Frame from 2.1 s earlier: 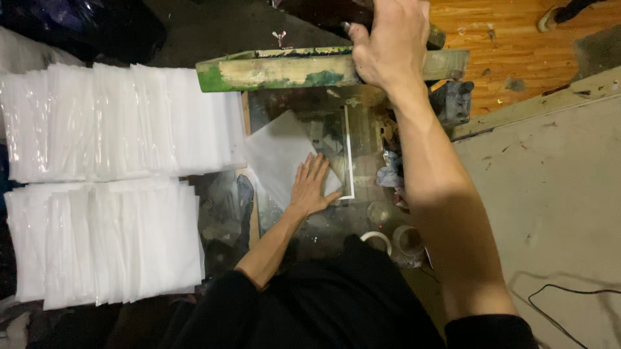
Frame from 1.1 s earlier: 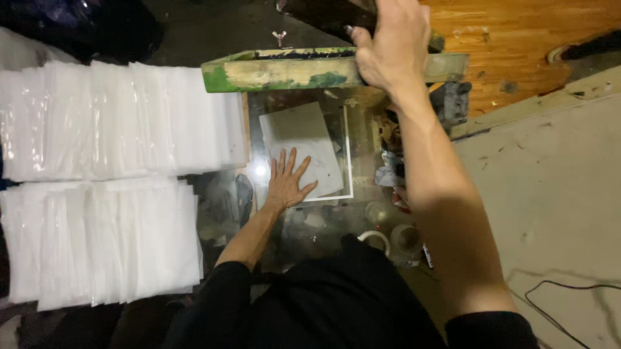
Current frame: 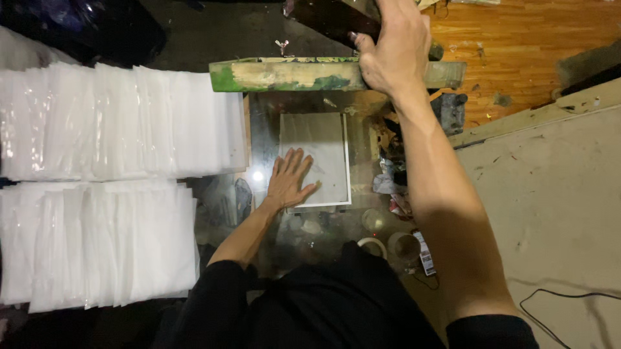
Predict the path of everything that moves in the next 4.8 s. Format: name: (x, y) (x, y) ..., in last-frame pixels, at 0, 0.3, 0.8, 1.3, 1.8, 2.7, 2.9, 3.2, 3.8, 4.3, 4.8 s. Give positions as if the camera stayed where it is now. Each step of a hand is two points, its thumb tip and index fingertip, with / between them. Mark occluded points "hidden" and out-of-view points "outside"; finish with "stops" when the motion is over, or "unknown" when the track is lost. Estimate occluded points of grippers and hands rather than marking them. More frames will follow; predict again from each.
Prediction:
wooden screen printing frame: (336, 74) (338, 85) (313, 151) (314, 149) (304, 140) (337, 84) (339, 62) (350, 51) (343, 68) (337, 59) (334, 66)
paint-stained wooden squeegee: (359, 26) (362, 36) (320, 108) (325, 191) (310, 129) (371, 48) outside outside (376, 9) outside (363, 7)
translucent plastic bag: (313, 158) (315, 163) hidden hidden hidden (306, 168) (284, 171) (133, 214) (12, 241) stops
translucent plastic bag: hidden hidden hidden hidden hidden hidden hidden hidden (237, 149) (308, 162) (309, 158)
left hand: (316, 185)/(310, 157) (281, 173)/(272, 157) (284, 228)/(273, 221) (286, 226)/(261, 211) (274, 220)/(254, 213) (284, 189)/(282, 195) (264, 200)/(265, 205) (138, 255)/(141, 261) (259, 170)/(249, 148) (327, 192)/(315, 166) (331, 187)/(315, 160)
right hand: (356, 38)/outside (363, 55)/(374, 11) (318, 118)/(315, 99) (325, 201)/(320, 182) (311, 137)/(304, 122) (386, 71)/(385, 34) (375, 20)/outside (387, 10)/outside (385, 42)/outside (374, 25)/outside (371, 32)/outside

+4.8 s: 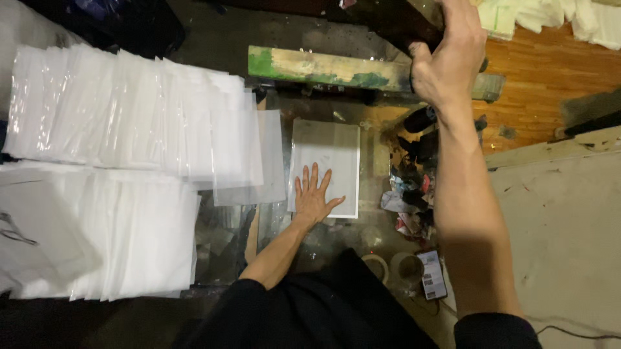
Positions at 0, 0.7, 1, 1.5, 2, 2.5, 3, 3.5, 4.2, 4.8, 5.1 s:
wooden screen printing frame: (374, 76) (325, 161) (324, 155) (322, 156) (326, 159) (354, 114) (378, 78) (383, 84) (369, 87) (361, 109) (325, 152)
paint-stained wooden squeegee: (412, 21) (338, 103) (334, 189) (332, 207) (330, 140) (396, 83) (419, 25) (417, 29) (403, 36) (400, 73) (341, 176)
translucent plastic bag: (324, 167) hidden hidden hidden hidden (323, 171) (209, 182) (130, 204) (130, 204) hidden hidden
translucent plastic bag: (249, 158) (249, 158) (249, 158) (249, 158) (249, 158) (249, 158) (249, 158) (256, 158) (322, 166) (323, 174) hidden
left hand: (343, 198)/(329, 170) (291, 236)/(277, 230) (293, 234)/(278, 226) (287, 232)/(267, 232) (286, 236)/(267, 238) (281, 169)/(277, 158) (184, 215)/(183, 222) (284, 180)/(280, 162) (350, 202)/(344, 177) (327, 192)/(313, 169) (291, 233)/(274, 215)
right hand: (416, 47)/outside (343, 117)/(331, 92) (341, 197)/(333, 189) (334, 214)/(327, 200) (330, 149)/(325, 129) (404, 106)/(409, 78) (414, 47)/(437, 2) (414, 52)/(436, 14) (408, 60)/(422, 19) (398, 103)/(411, 69) (342, 185)/(335, 169)

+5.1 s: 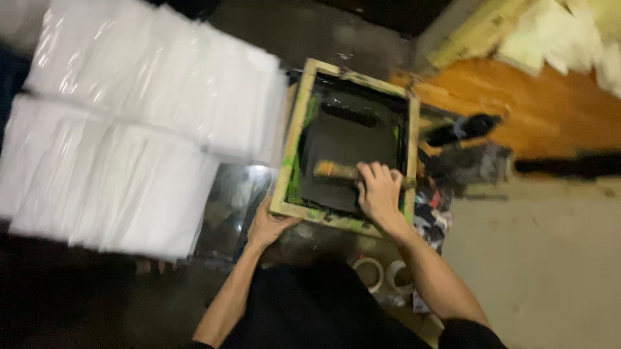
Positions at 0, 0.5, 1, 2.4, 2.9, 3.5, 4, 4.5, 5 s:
wooden screen printing frame: (349, 149) (345, 153) (334, 143) (416, 79) (423, 73) (411, 88) (419, 92) (400, 112) (341, 154)
paint-stained wooden squeegee: (362, 176) (350, 173) (340, 192) (491, 23) (487, 20) (482, 44) (464, 40) (446, 80) (365, 125)
translucent plastic bag: hidden hidden hidden (279, 158) (153, 155) (169, 161) stops
translucent plastic bag: hidden hidden hidden hidden hidden (249, 121) (345, 161) (357, 189) (357, 189)
left hand: (300, 222)/(285, 201) (300, 223)/(283, 215) (290, 218)/(270, 210) (248, 189)/(250, 196) (103, 186)/(106, 194) (270, 147)/(270, 132) (356, 203)/(351, 175) (347, 197)/(339, 175) (297, 222)/(279, 214)
right hand: (361, 185)/(358, 168) (349, 190)/(352, 162) (344, 200)/(343, 182) (492, 52)/(513, 27) (507, 67)/(502, 40) (478, 74)/(507, 49) (465, 69)/(488, 34) (447, 109)/(470, 76) (363, 134)/(366, 117)

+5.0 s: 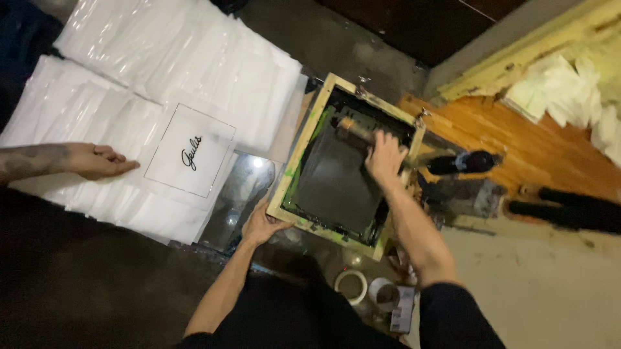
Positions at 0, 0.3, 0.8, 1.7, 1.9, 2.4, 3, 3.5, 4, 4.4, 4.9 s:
wooden screen printing frame: (347, 167) (351, 164) (351, 164) (386, 155) (413, 158) (423, 152) (428, 149) (432, 146) (427, 144) (401, 148) (354, 166)
paint-stained wooden squeegee: (374, 142) (357, 167) (337, 212) (390, 194) (423, 159) (452, 126) (450, 137) (454, 131) (451, 126) (410, 162) (377, 119)
translucent plastic bag: (363, 203) (363, 203) (363, 203) (363, 203) (363, 203) (265, 157) (209, 139) stops
translucent plastic bag: hidden hidden hidden hidden hidden hidden (270, 114) (335, 180) (344, 181) (344, 196) hidden
left hand: (295, 225)/(278, 214) (292, 226)/(276, 215) (288, 226)/(267, 204) (318, 181)/(304, 172) (303, 171)/(301, 162) (201, 174)/(203, 182) (284, 143)/(286, 126) (344, 214)/(347, 194) (355, 218)/(357, 196) (349, 215)/(331, 187) (297, 224)/(284, 214)
right hand: (370, 151)/(376, 136) (352, 181)/(361, 155) (334, 226)/(337, 206) (388, 210)/(398, 180) (418, 180)/(433, 145) (438, 150)/(466, 114) (439, 155)/(462, 125) (438, 147)/(465, 115) (438, 146)/(462, 114) (410, 178)/(425, 160) (369, 130)/(379, 112)

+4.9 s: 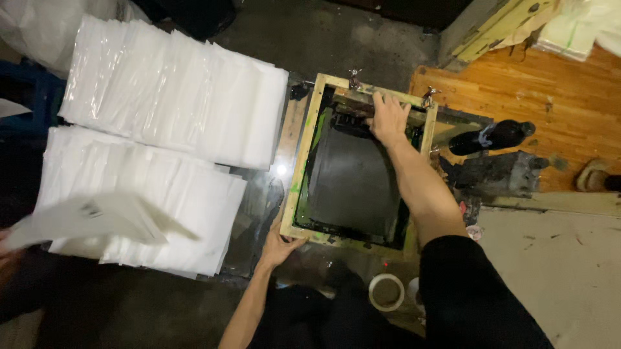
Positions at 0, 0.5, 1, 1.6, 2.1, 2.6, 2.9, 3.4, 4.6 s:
wooden screen printing frame: (359, 167) (359, 162) (357, 163) (396, 149) (414, 135) (419, 136) (417, 131) (412, 141) (357, 162)
paint-stained wooden squeegee: (376, 109) (361, 211) (371, 123) (420, 160) (446, 110) (444, 109) (447, 105) (441, 116) (370, 131)
translucent plastic bag: hidden hidden hidden (353, 195) (275, 160) (107, 125) stops
translucent plastic bag: hidden hidden hidden hidden hidden hidden (291, 143) (355, 185) hidden
left hand: (310, 240)/(295, 232) (306, 236)/(287, 234) (303, 238)/(285, 233) (310, 181)/(313, 178) (238, 183)/(238, 188) (242, 147)/(227, 116) (300, 164)/(303, 149) (368, 215)/(364, 190) (308, 240)/(291, 212)
right hand: (371, 122)/(376, 101) (357, 225)/(360, 202) (369, 130)/(368, 115) (429, 183)/(430, 143) (450, 141)/(467, 94) (442, 139)/(461, 93) (449, 134)/(462, 91) (434, 139)/(453, 95) (370, 141)/(368, 123)

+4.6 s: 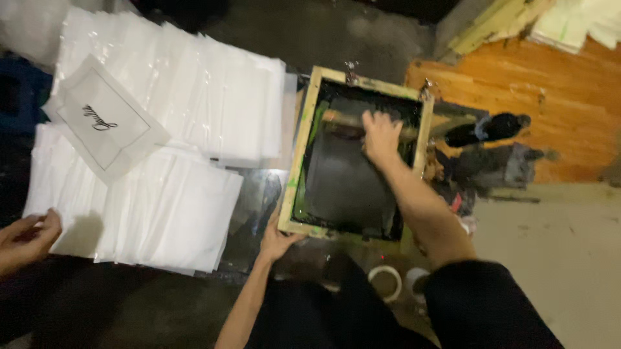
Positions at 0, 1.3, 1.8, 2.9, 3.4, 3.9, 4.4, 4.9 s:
wooden screen printing frame: (357, 158) (362, 161) (416, 143) (419, 126) (414, 129) (398, 134) (353, 160) (353, 159)
paint-stained wooden squeegee: (369, 127) (368, 210) (450, 121) (459, 113) (447, 111) (432, 128) (374, 107) (357, 198)
translucent plastic bag: hidden hidden hidden (262, 117) (346, 178) (351, 186) hidden hidden
left hand: (308, 237)/(290, 208) (311, 233)/(287, 229) (305, 171)/(306, 168) (283, 143)/(283, 125) (366, 204)/(361, 179) (368, 206)/(360, 179) (304, 236)/(292, 226) (308, 234)/(288, 227)
right hand: (369, 136)/(367, 118) (368, 220)/(370, 198) (447, 132)/(456, 100) (457, 129)/(474, 88) (451, 129)/(465, 93) (437, 150)/(456, 114) (365, 127)/(376, 99) (354, 214)/(357, 189)

